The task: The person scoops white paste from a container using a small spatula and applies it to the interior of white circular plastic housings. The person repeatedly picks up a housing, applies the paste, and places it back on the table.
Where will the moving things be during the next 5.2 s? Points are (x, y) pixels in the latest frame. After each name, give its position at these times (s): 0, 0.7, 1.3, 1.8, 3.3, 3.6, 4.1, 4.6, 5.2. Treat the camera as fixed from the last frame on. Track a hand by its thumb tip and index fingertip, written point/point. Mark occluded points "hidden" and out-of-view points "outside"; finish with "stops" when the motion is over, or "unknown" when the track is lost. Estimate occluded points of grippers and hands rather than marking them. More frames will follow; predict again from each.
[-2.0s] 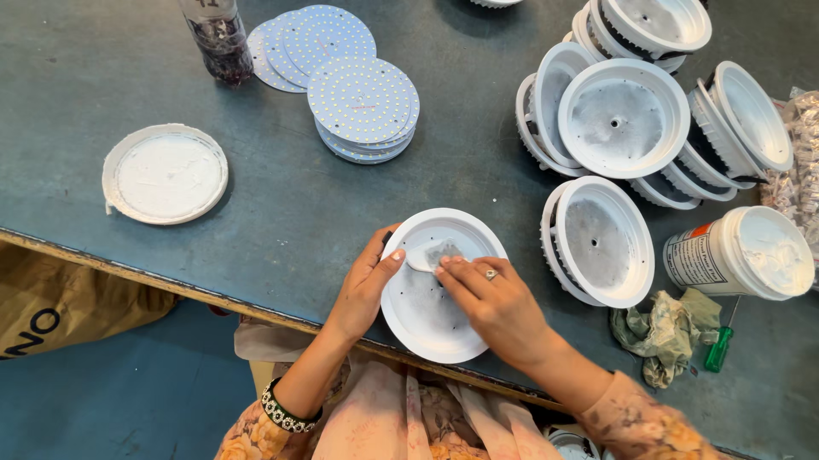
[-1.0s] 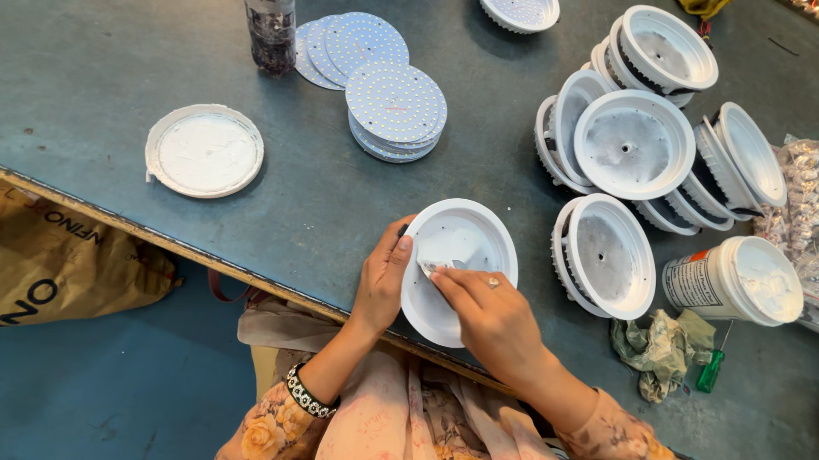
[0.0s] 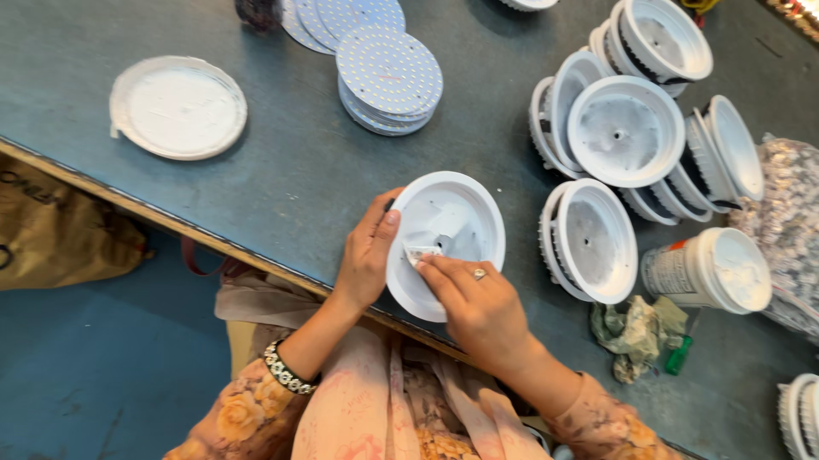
small metal spatula: (425, 258) (467, 281) (466, 216) (465, 283) (439, 219) (452, 240) (447, 270) (442, 289) (504, 255)
left hand: (392, 210)/(408, 194) (389, 211)/(406, 193) (384, 211)/(404, 194) (384, 212)/(402, 195) (382, 206)/(401, 190) (381, 207)/(400, 191) (379, 206)/(398, 191) (374, 205)/(394, 190) (421, 127)/(396, 23)
right hand: (442, 285)/(426, 259) (484, 304)/(469, 295) (484, 241)/(463, 222) (476, 313)/(459, 285) (464, 232)/(446, 217) (476, 250)/(454, 234) (475, 285)/(449, 267) (472, 299)/(448, 283) (512, 266)/(509, 250)

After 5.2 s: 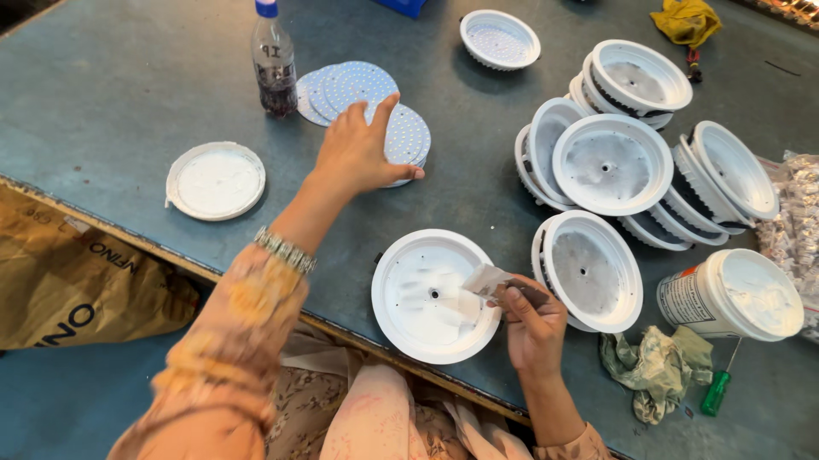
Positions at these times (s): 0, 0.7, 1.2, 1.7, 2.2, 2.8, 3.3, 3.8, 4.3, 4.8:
small metal spatula: (502, 285) (501, 285) (451, 288) (441, 294) (476, 308) (504, 299) (491, 324) stops
round LED board with metal back: (393, 134) (354, 145) (405, 268) (414, 270) (374, 253) (352, 259) (322, 263) (365, 268) (410, 270) (410, 272)
green-handled screwdriver: (723, 378) (723, 378) (723, 378) (723, 378) (723, 378) (723, 378) (723, 378) (729, 372) (496, 356) (486, 348)
left hand: (418, 177)/(390, 98) (339, 126)/(362, 97) (379, 308)/(392, 195) (409, 327)/(387, 200) (336, 267)/(352, 200) (311, 267)/(346, 200) (305, 266)/(338, 201) (341, 252)/(392, 204) (352, 266)/(428, 210) (352, 274)/(434, 220)
right hand: (513, 296)/(510, 281) (517, 290)/(508, 275) (464, 310)/(458, 285) (459, 318)/(448, 296) (495, 329)/(488, 309) (511, 307)/(505, 289) (543, 376)/(547, 340) (708, 367)/(721, 368) (514, 381)/(519, 362) (498, 369)/(503, 351)

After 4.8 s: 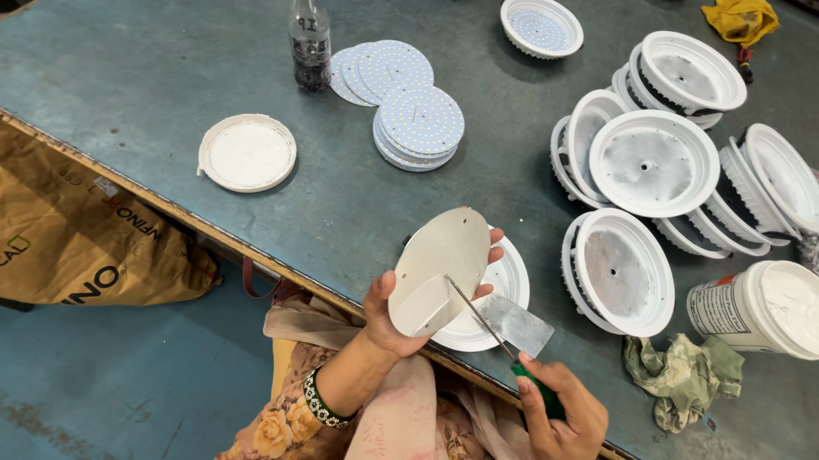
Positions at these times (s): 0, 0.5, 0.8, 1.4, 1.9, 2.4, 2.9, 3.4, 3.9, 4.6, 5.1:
small metal spatula: (514, 323) (514, 323) (514, 323) (514, 323) (514, 323) (514, 323) (514, 323) (505, 316) (493, 293) (489, 271) (482, 265)
round LED board with metal back: (439, 272) (356, 279) (321, 286) (338, 291) (292, 279) (239, 255) (353, 268) (352, 269) (367, 281) (394, 289) (433, 312)
green-handled screwdriver: (511, 354) (447, 353) (423, 353) (421, 356) (542, 353) (628, 389) (600, 367) stops
left hand: (384, 274)/(468, 219) (312, 320)/(357, 201) (268, 330)/(323, 206) (306, 347)/(358, 216) (260, 344)/(274, 202) (181, 232)/(252, 188) (287, 265)/(368, 215) (289, 266)/(365, 215) (305, 279)/(378, 231) (331, 285)/(404, 226) (408, 361)/(435, 233)
right hand: (523, 377)/(529, 359) (462, 363)/(466, 343) (444, 361)/(447, 342) (439, 361)/(443, 341) (548, 358)/(555, 337) (624, 415)/(630, 394) (533, 378)/(534, 344) (535, 335)/(507, 318) (507, 300)/(505, 288) (506, 282)/(501, 263) (491, 276)/(493, 258)

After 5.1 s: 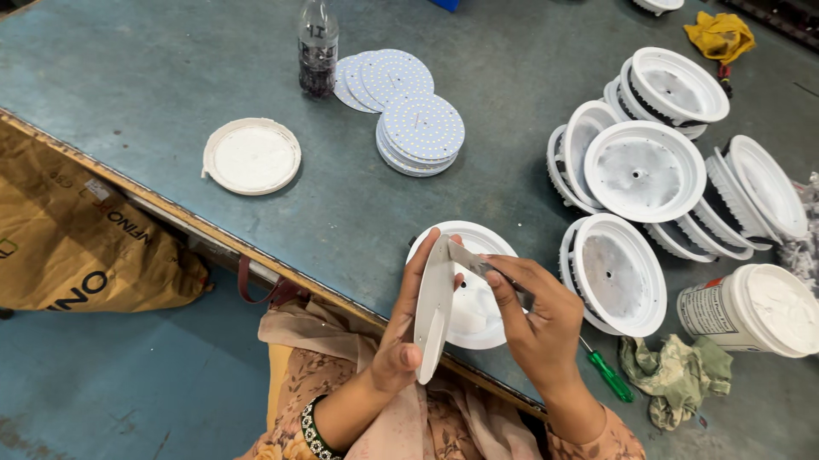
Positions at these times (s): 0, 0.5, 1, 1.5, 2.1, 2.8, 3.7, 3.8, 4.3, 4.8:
small metal spatula: (479, 264) (470, 283) (451, 260) (424, 327) (428, 313) (428, 294) (466, 296) (451, 277) (456, 317) (468, 282)
round LED board with metal back: (434, 308) (441, 299) (404, 273) (385, 253) (395, 262) (398, 257) (396, 255) (401, 257) (386, 250) (402, 262)
left hand: (413, 354)/(433, 232) (435, 342)/(435, 228) (339, 242)/(420, 203) (326, 225)/(399, 185) (344, 238)/(405, 191) (340, 219)/(409, 194) (335, 225)/(392, 191) (348, 235)/(394, 189) (335, 252)/(358, 188) (349, 266)/(391, 186)
right hand: (489, 275)/(490, 257) (469, 287)/(470, 271) (474, 288)/(469, 266) (441, 344)/(438, 324) (452, 326)/(438, 311) (452, 307)/(439, 297) (484, 309)/(479, 297) (471, 296)/(462, 279) (467, 329)/(460, 319) (490, 300)/(486, 282)

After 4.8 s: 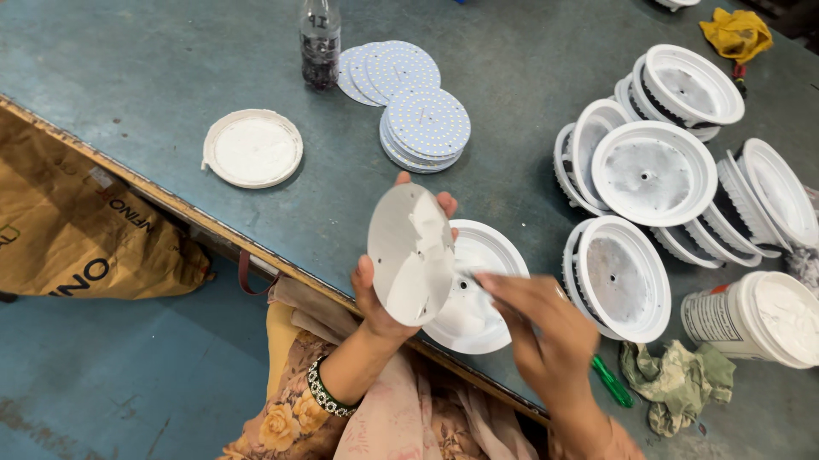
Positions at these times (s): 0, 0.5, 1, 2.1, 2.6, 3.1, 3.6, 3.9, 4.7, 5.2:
small metal spatula: (476, 277) (483, 287) (518, 275) (725, 268) (802, 329) outside outside outside (527, 275) (530, 286)
round LED board with metal back: (411, 254) (435, 265) (446, 273) (413, 252) (411, 249) (418, 250) (432, 260) (504, 281) (492, 284) (487, 283)
left hand: (358, 255)/(402, 177) (395, 276)/(435, 188) (416, 295)/(443, 194) (406, 238)/(381, 176) (472, 252)/(432, 190) (483, 255)/(450, 199) (488, 259)/(462, 205) (446, 227)/(498, 210) (480, 319)/(492, 218) (479, 320)/(482, 214)
right hand: (498, 296)/(495, 278) (497, 302)/(488, 286) (521, 279)/(517, 266) (757, 323)/(750, 279) outside/(804, 333) outside outside outside (533, 280)/(531, 261) (542, 289)/(543, 268)

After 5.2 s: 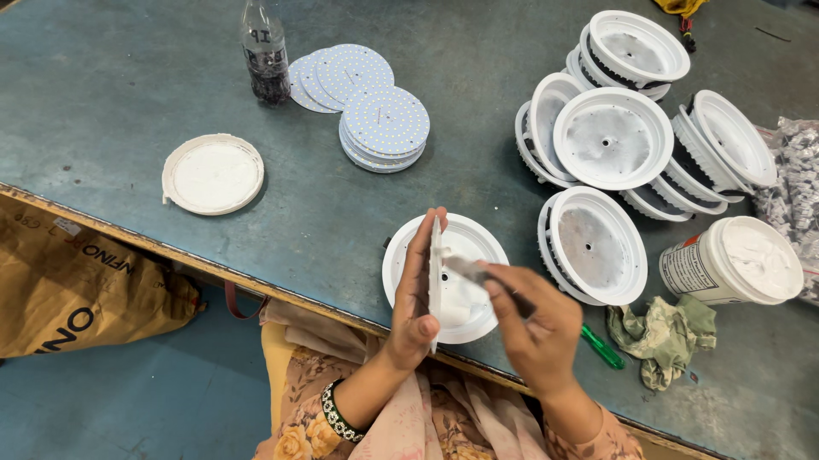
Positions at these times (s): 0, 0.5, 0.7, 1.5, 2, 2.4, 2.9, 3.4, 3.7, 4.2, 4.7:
small metal spatula: (481, 277) (476, 270) (486, 259) (439, 264) (444, 257) (446, 250) (427, 252) (405, 310) (463, 247) (480, 254) (433, 314)
round LED board with metal back: (435, 284) (431, 284) (434, 287) (424, 278) (422, 274) (425, 273) (422, 266) (407, 256) (405, 259) (395, 259) (412, 256)
left hand: (424, 325)/(427, 214) (421, 328)/(428, 213) (419, 333)/(428, 215) (406, 304)/(414, 211) (392, 281)/(417, 212) (407, 283)/(416, 208) (384, 260)/(420, 210) (354, 245)/(405, 201) (347, 248)/(411, 194) (339, 249)/(403, 191) (375, 247)/(417, 190)
right hand: (493, 279)/(491, 258) (485, 272)/(480, 256) (492, 262)/(486, 245) (446, 286)/(443, 266) (457, 268)/(454, 249) (450, 261)/(448, 238) (442, 277)/(431, 255) (429, 333)/(413, 316) (481, 273)/(471, 253) (495, 275)/(491, 260) (459, 332)/(442, 317)

